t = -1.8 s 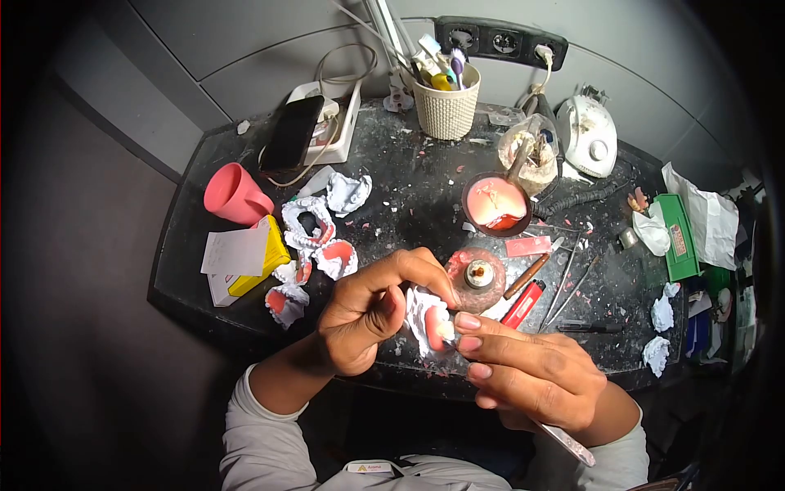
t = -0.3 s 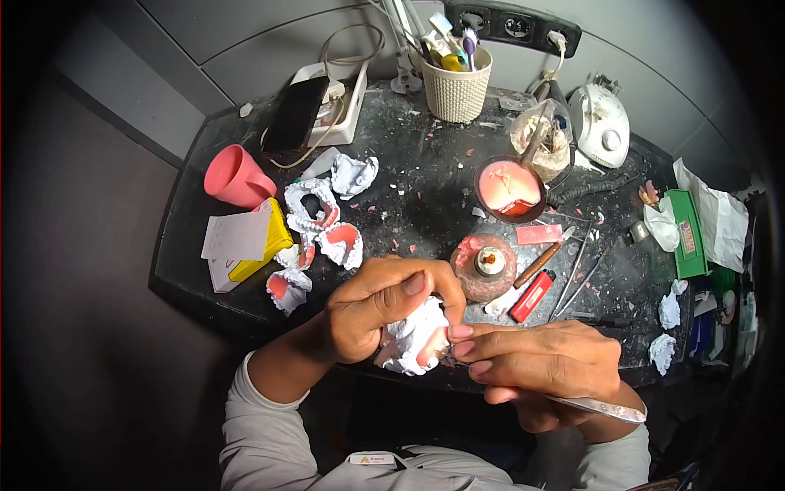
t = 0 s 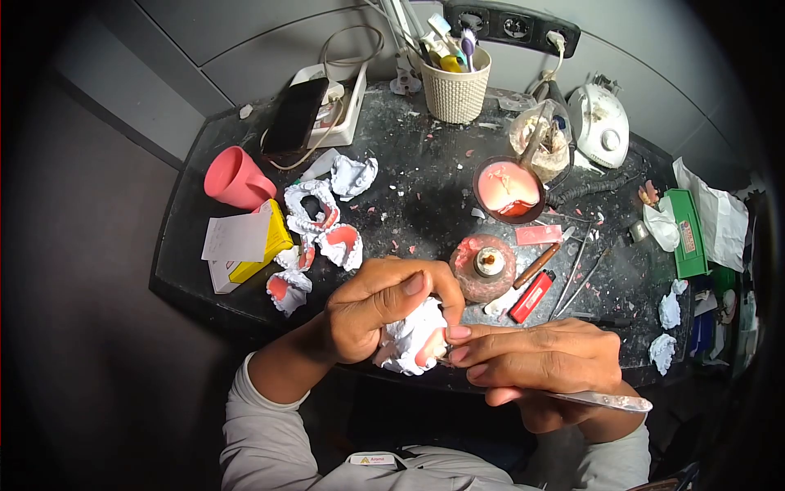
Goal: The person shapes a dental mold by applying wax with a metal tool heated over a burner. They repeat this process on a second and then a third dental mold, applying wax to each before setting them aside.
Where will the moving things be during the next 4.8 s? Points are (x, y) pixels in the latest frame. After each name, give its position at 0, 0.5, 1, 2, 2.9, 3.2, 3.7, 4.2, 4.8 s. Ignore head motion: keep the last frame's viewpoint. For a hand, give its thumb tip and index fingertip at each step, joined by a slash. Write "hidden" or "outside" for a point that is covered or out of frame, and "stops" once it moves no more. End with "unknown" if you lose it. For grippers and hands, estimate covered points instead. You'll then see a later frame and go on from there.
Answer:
white dental mold with pink wax: (413, 338) (447, 286) (450, 295) (447, 298) (457, 295) (452, 297) (454, 298) (446, 297) (441, 312)
flat metal wax knife: (552, 392) (653, 339) (540, 381) (540, 385) (547, 391) (538, 395) (544, 396) (622, 367) (562, 386)
left hand: (421, 268)/(447, 324) (447, 314)/(436, 252) (458, 325)/(435, 274) (455, 330)/(436, 274) (463, 336)/(432, 287) (463, 336)/(438, 293) (460, 341)/(435, 290) (440, 316)/(433, 270) (425, 311)/(440, 277)
right hand: (477, 393)/(482, 371) (648, 385)/(611, 342) (500, 346)/(510, 324) (498, 341)/(504, 323) (494, 347)/(510, 324) (486, 348)/(502, 326) (491, 347)/(507, 324) (574, 343)/(578, 322) (508, 350)/(507, 335)

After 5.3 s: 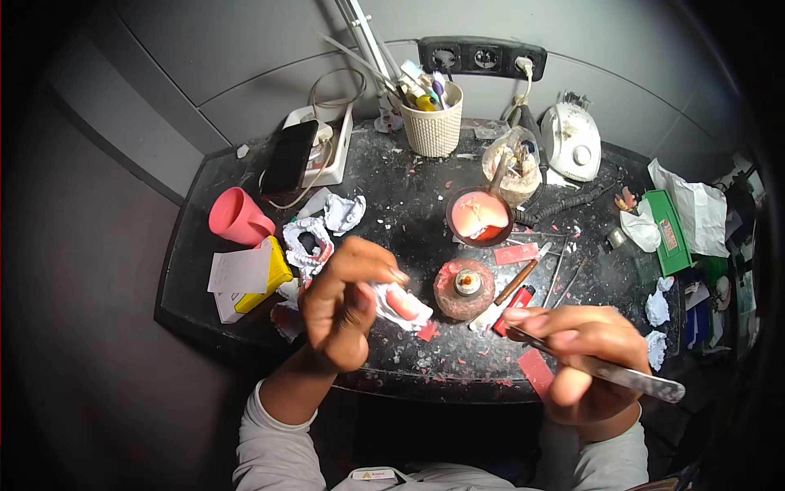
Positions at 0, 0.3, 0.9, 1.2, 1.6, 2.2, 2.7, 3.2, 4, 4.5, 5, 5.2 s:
white dental mold with pink wax: (400, 306) (339, 234) (389, 232) (378, 215) (371, 200) (332, 258) (335, 269) (347, 250) (359, 261) (364, 267) (374, 266) (375, 270)
flat metal wax knife: (589, 363) (678, 395) (626, 397) (627, 381) (627, 368) (627, 368) (625, 369) (626, 374) (622, 367) (622, 380) (613, 386) (615, 386)
left hand: (364, 289)/(387, 274) (298, 202)/(330, 210) (394, 251)/(389, 200) (344, 205)/(373, 182) (360, 217)/(350, 191) (348, 287)/(317, 267) (348, 307)/(313, 283) (340, 286)/(336, 236) (351, 263)/(362, 235) (341, 274)/(358, 247) (363, 286)/(366, 253) (364, 288)/(363, 253)
right hand: (536, 398)/(556, 338) (660, 425)/(646, 365) (611, 380)/(608, 370) (613, 364)/(607, 357) (618, 350)/(611, 346) (615, 350)/(607, 347) (612, 351)/(604, 350) (610, 352)/(603, 350) (613, 347)/(602, 349) (618, 353)/(611, 350) (611, 354)/(609, 356) (612, 355)/(611, 357)

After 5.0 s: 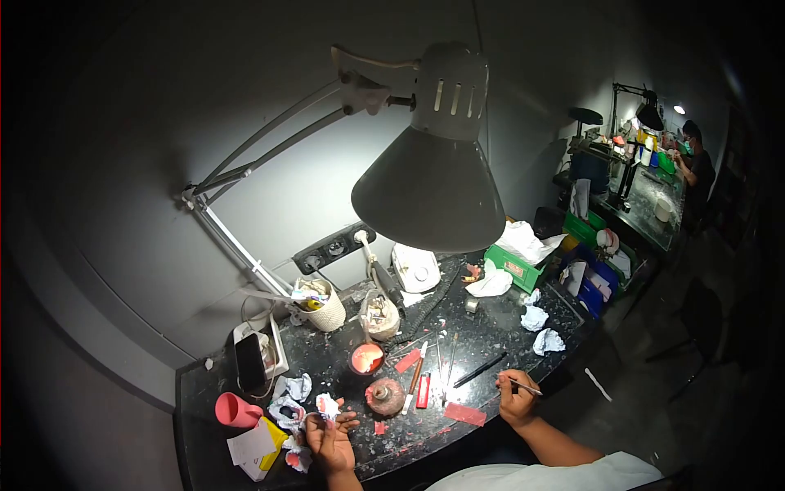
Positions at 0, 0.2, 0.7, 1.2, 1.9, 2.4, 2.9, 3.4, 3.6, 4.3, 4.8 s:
white dental mold with pink wax: (328, 406) (329, 408) (329, 407) (320, 413) (338, 395) (357, 390) (347, 414) (332, 433) (328, 432) (330, 411) (329, 410)
left hand: (326, 418)/(320, 402) (328, 419)/(319, 403) (333, 417)/(314, 400) (319, 414)/(303, 402) (331, 397)/(320, 386) (347, 392)/(340, 378) (339, 414)/(332, 401) (323, 431)/(319, 418) (320, 434)/(316, 419) (316, 424)/(312, 400) (308, 420)/(310, 398)

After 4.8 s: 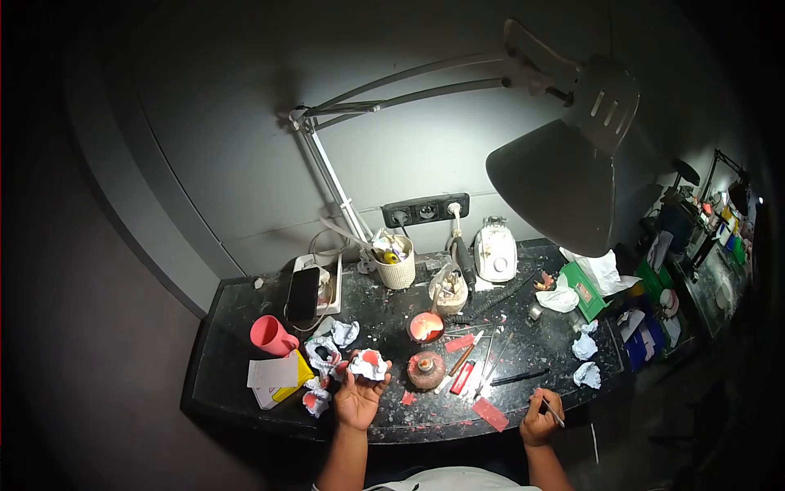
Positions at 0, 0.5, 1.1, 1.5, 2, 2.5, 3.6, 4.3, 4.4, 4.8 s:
white dental mold with pink wax: (368, 365) (370, 365) (371, 362) (370, 359) (371, 364) (380, 365) (407, 367) (361, 357) (361, 360) (373, 361)
flat metal wax knife: (551, 410) (550, 410) (550, 409) (552, 407) (462, 384) (503, 399) (549, 400) stops
left hand: (343, 368)/(354, 348) (345, 369)/(357, 350) (349, 372)/(355, 351) (350, 367)/(370, 347) (352, 372)/(371, 351) (377, 381)/(370, 350) (414, 389)/(395, 344) (352, 368)/(360, 345) (351, 369)/(360, 347) (355, 367)/(372, 350)
right hand: (539, 389)/(538, 391) (539, 388)/(539, 390) (539, 388)/(538, 391) (538, 387)/(537, 387) (453, 375)/(450, 364) (491, 389)/(486, 377) (542, 385)/(539, 376) stops

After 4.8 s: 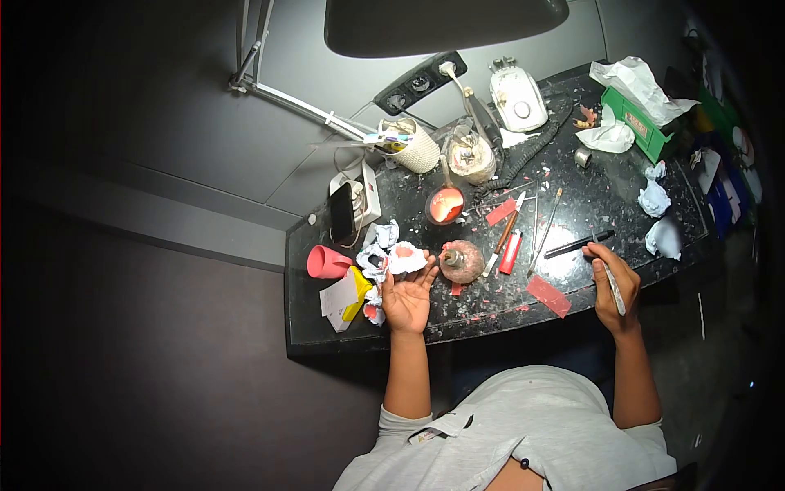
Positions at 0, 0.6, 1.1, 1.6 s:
white dental mold with pink wax: (406, 258) (433, 258) (430, 255) (400, 266)
left hand: (386, 270)/(404, 246) (441, 278)/(420, 243) (435, 273)/(417, 241) (375, 271)/(395, 254)

